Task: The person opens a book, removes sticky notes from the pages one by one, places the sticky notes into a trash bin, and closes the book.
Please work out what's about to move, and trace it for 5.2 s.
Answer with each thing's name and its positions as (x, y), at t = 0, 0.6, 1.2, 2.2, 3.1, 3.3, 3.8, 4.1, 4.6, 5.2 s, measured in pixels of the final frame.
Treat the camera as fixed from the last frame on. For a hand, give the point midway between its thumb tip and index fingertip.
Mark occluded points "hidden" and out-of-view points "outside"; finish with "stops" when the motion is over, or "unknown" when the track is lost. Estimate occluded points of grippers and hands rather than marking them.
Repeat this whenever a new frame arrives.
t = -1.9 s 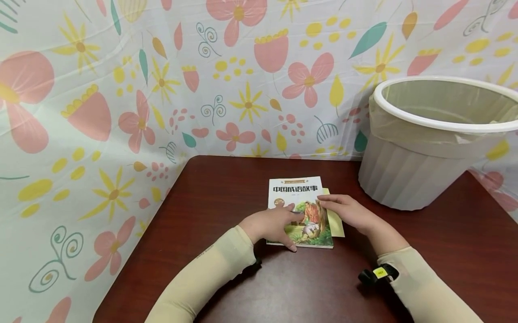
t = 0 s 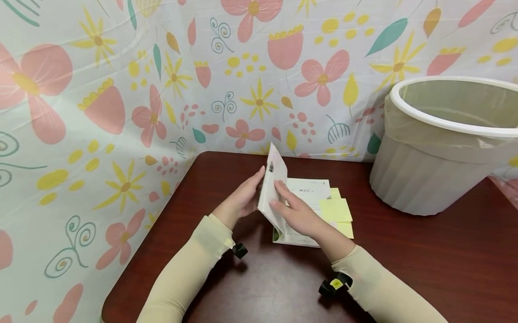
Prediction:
left hand: (281, 174) (245, 160) (246, 166) (266, 179) (289, 166) (295, 159) (312, 155) (323, 163) (323, 189) (323, 200)
right hand: (282, 190) (270, 217) (266, 230) (268, 232) (312, 202) (325, 198) (338, 196) (339, 194) (343, 198) (345, 202)

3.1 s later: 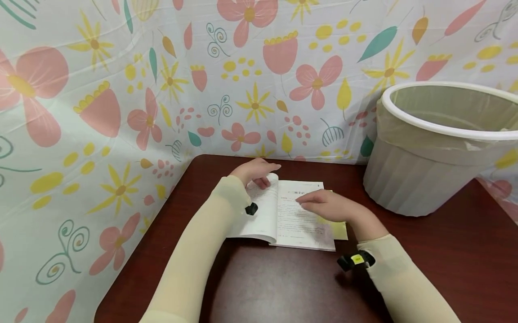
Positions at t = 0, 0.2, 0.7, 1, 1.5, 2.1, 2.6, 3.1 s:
left hand: (284, 168) (290, 161) (307, 157) (318, 165) (318, 191) (318, 202) stops
right hand: (307, 204) (320, 199) (332, 197) (334, 196) (337, 199) (339, 203) (337, 206) (335, 214)

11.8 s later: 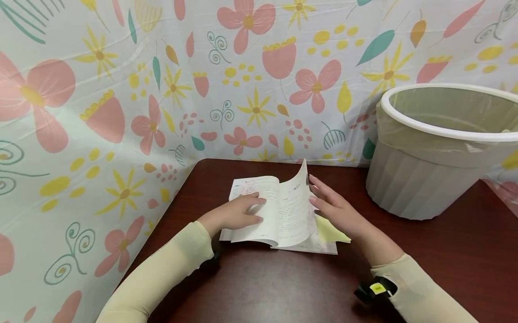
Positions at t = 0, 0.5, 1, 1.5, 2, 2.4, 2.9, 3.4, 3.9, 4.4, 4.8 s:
left hand: (272, 209) (259, 212) (247, 209) (238, 201) (262, 194) (292, 180) (307, 177) (321, 181) (324, 203) stops
right hand: (317, 187) (289, 198) (274, 223) (272, 232) (271, 238) (279, 235) (306, 234) (330, 223) (340, 223) stops

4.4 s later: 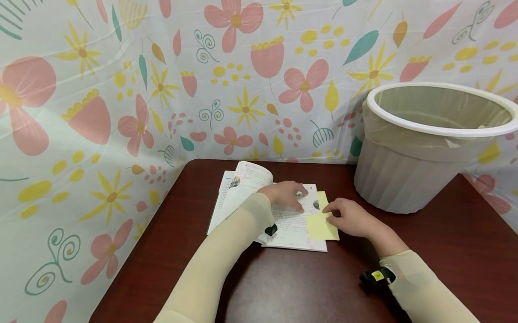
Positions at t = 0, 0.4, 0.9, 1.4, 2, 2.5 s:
yellow sticky note: (322, 227) (322, 228) (323, 230) (320, 234) stops
right hand: (333, 216) (332, 218) (329, 222) (325, 232) (323, 236) (324, 230)

